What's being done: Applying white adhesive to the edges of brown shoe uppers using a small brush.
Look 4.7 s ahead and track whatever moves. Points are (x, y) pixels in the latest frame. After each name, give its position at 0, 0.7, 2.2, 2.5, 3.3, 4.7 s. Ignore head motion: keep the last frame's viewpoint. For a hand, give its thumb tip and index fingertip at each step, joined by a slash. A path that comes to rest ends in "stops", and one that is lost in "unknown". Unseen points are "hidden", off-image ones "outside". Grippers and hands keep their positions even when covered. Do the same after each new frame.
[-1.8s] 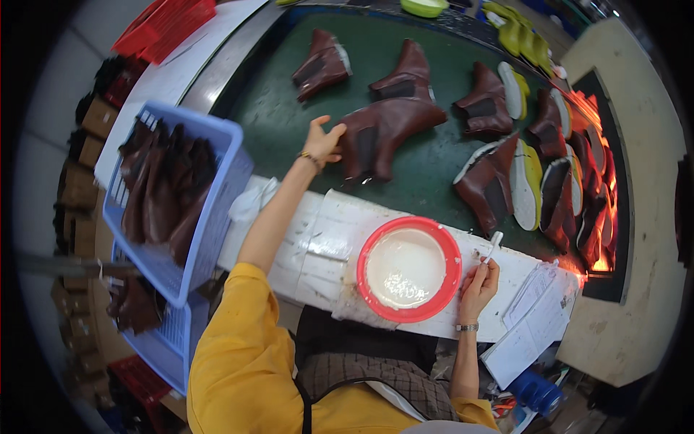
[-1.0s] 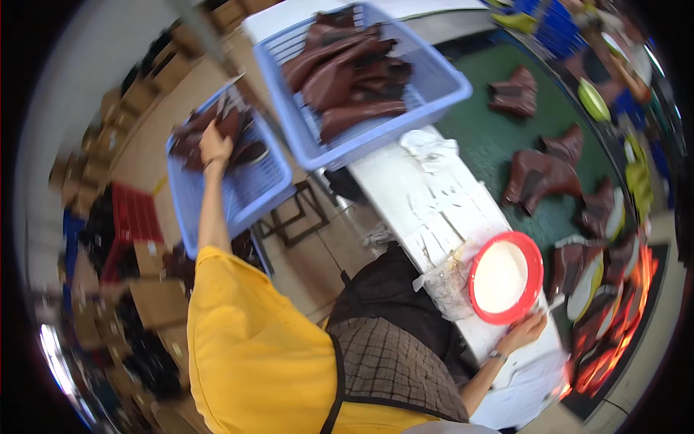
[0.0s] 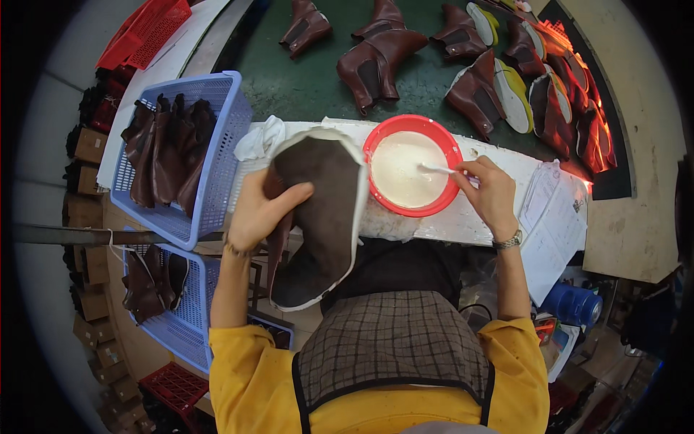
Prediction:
small white glue brush: (440, 170) (405, 182) (407, 163) (397, 190) (420, 157) (473, 126)
brown shoe upper: (314, 215) (326, 191) (335, 137) (324, 119) (299, 192) (282, 129)
left hand: (306, 188)/(306, 178) (312, 144)/(312, 146) (332, 220)/(296, 151) (327, 186)/(286, 127) (248, 252)/(275, 170) (231, 180)/(290, 140)
right hand: (460, 173)/(461, 168) (425, 182)/(428, 171) (427, 170)/(429, 156) (420, 194)/(422, 183) (441, 159)/(438, 150) (474, 146)/(469, 149)

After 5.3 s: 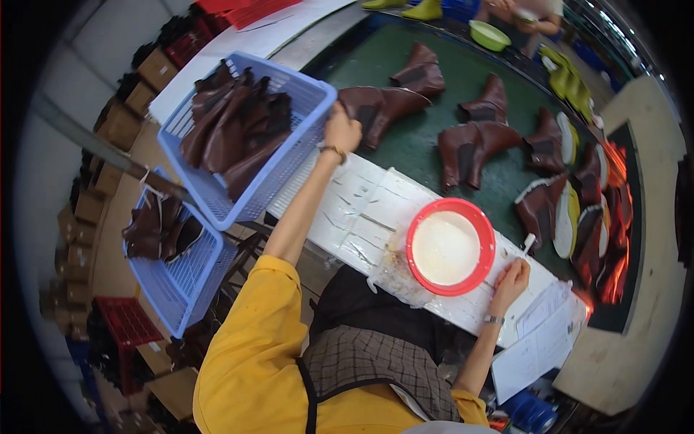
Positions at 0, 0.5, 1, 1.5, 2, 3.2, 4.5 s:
small white glue brush: (526, 248) (523, 243) (527, 248) (472, 261) (487, 264) (477, 263) (454, 263)
brown shoe upper: (206, 119) (200, 127) (362, 206) (344, 216) (353, 215) (373, 203) (429, 203)
left hand: (352, 121)/(341, 103) (225, 106)/(221, 93) (316, 199)/(334, 197) (334, 196)/(329, 178) (351, 195)/(350, 168) (353, 245)/(357, 177) (393, 248)/(383, 214)
right hand: (518, 259)/(513, 260) (517, 255)/(511, 257) (520, 261)/(515, 257) (481, 270)/(483, 268) (496, 277)/(499, 271) (487, 273)/(489, 269) (468, 276)/(476, 266)

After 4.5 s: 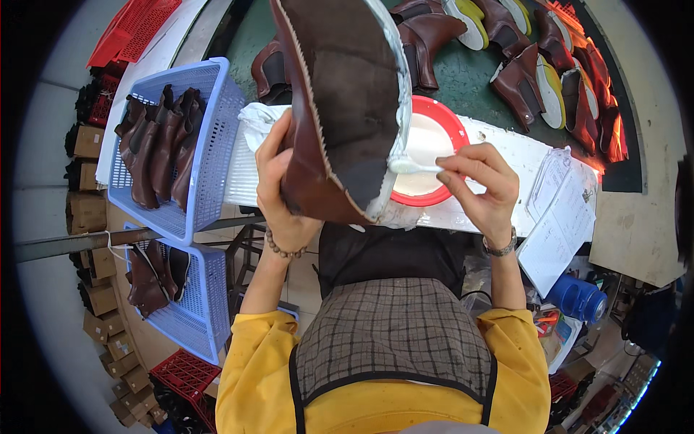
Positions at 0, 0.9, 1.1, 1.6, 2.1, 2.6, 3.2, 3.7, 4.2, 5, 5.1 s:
small white glue brush: (419, 167) (421, 142) (442, 152) (424, 136) (364, 151) (478, 160) (394, 189) (493, 131) (489, 140) (494, 141) (494, 137)
brown shoe upper: (342, 114) (329, 197) (316, 190) (367, 212) (400, 231) (363, 178) (333, 88) (250, 12) outside outside outside
left hand: (340, 181)/(297, 151) (267, 197)/(241, 146) (268, 210)/(249, 156) (321, 216)/(323, 164) (328, 252)/(355, 234) (296, 184)/(301, 154) (315, 133)/(276, 139) (256, 44)/(252, 35) (266, 13)/outside (316, 23)/outside (295, 57)/(255, 39)
right hand: (443, 176)/(445, 161) (452, 149)/(451, 136) (462, 159)/(460, 147) (446, 140)/(444, 127) (401, 142)/(394, 129) (488, 160)/(490, 149) (422, 199)/(420, 184) (489, 147)/(485, 144) (485, 155)/(483, 153) stops

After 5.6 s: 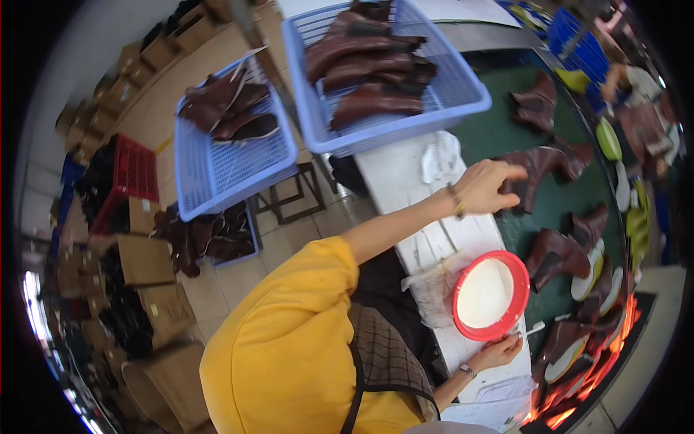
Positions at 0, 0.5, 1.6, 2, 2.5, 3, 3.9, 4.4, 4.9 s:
small white glue brush: (530, 331) (527, 321) (496, 321) (500, 293) (487, 307) (501, 316) (514, 303) (473, 313) (509, 309)
brown shoe upper: (529, 174) (530, 188) stops
brown shoe upper: (245, 126) (242, 133) (427, 217) (420, 282) (472, 246) (448, 216) (509, 253) (527, 250) (433, 251)
left hand: (510, 196)/(511, 167) (239, 127)/(239, 118) (454, 210)/(465, 179) (452, 279)/(449, 263) (498, 219)/(494, 209) (390, 240)/(447, 197) (439, 277)/(481, 244) (476, 248)/(513, 231) (394, 219)/(437, 178)
right hand: (518, 333)/(518, 330) (516, 331)/(515, 327) (499, 333)/(503, 332) (510, 312)/(518, 307) (488, 322)/(496, 318) (504, 330)/(507, 330) (515, 320)/(524, 317) (483, 330)/(490, 326) (513, 324)/(518, 320)

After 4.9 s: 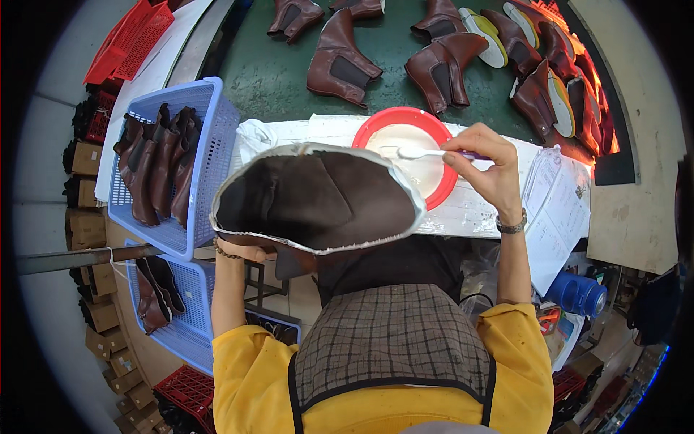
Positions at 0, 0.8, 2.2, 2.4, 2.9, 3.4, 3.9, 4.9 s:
small white glue brush: (427, 153) (428, 156) (394, 161) (359, 172) (461, 131) (482, 128) stops
brown shoe upper: (317, 204) (303, 204) (380, 239) (399, 249) (311, 179) (261, 52) (252, 66) (256, 72)
left hand: (272, 223)/(256, 166) (266, 260)/(274, 203) (304, 275)/(349, 247) (327, 275)/(370, 245) (248, 247)/(286, 181) (258, 71)/(268, 74) (287, 76)/(267, 56) (170, 148)/(165, 138)
right hand: (447, 157)/(446, 149) (441, 163)/(440, 154) (420, 154)/(418, 144) (391, 161)/(384, 148) (459, 147)/(458, 142) (482, 142)/(477, 144) stops

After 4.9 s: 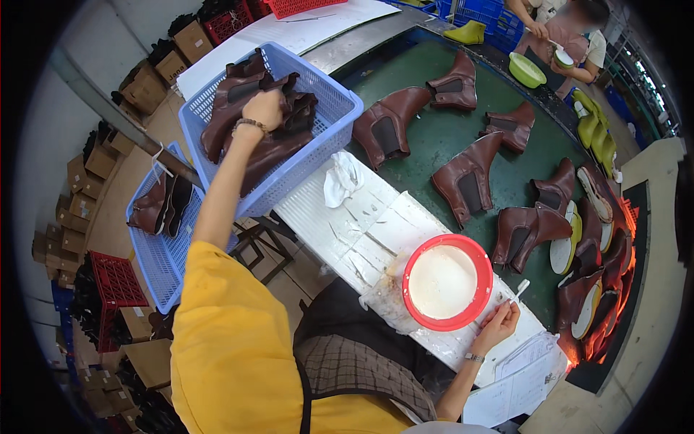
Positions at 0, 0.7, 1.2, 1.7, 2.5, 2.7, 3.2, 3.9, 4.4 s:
small white glue brush: (517, 294) (518, 294) (468, 296) (480, 304) (446, 291) (465, 297) (474, 299) (475, 272) (427, 306)
brown shoe upper: (260, 119) (357, 145) (365, 207) (360, 213) (384, 242) (371, 214) (362, 208) (406, 251) (423, 212)
left hand: (279, 111)/(281, 99) (293, 136)/(321, 126) (385, 209)/(370, 162) (373, 213)/(374, 185) (392, 238)/(397, 216) (380, 235)/(381, 180) (328, 241)/(356, 208) (359, 286)/(376, 263) (394, 254)/(395, 221)
right hand: (509, 303)/(506, 301) (509, 304)/(505, 301) (475, 307)/(479, 306) (486, 318)/(490, 311) (457, 307)/(463, 299) (474, 307)/(476, 306) (479, 312)/(483, 310) (482, 288)/(489, 282) (439, 317)/(446, 310)

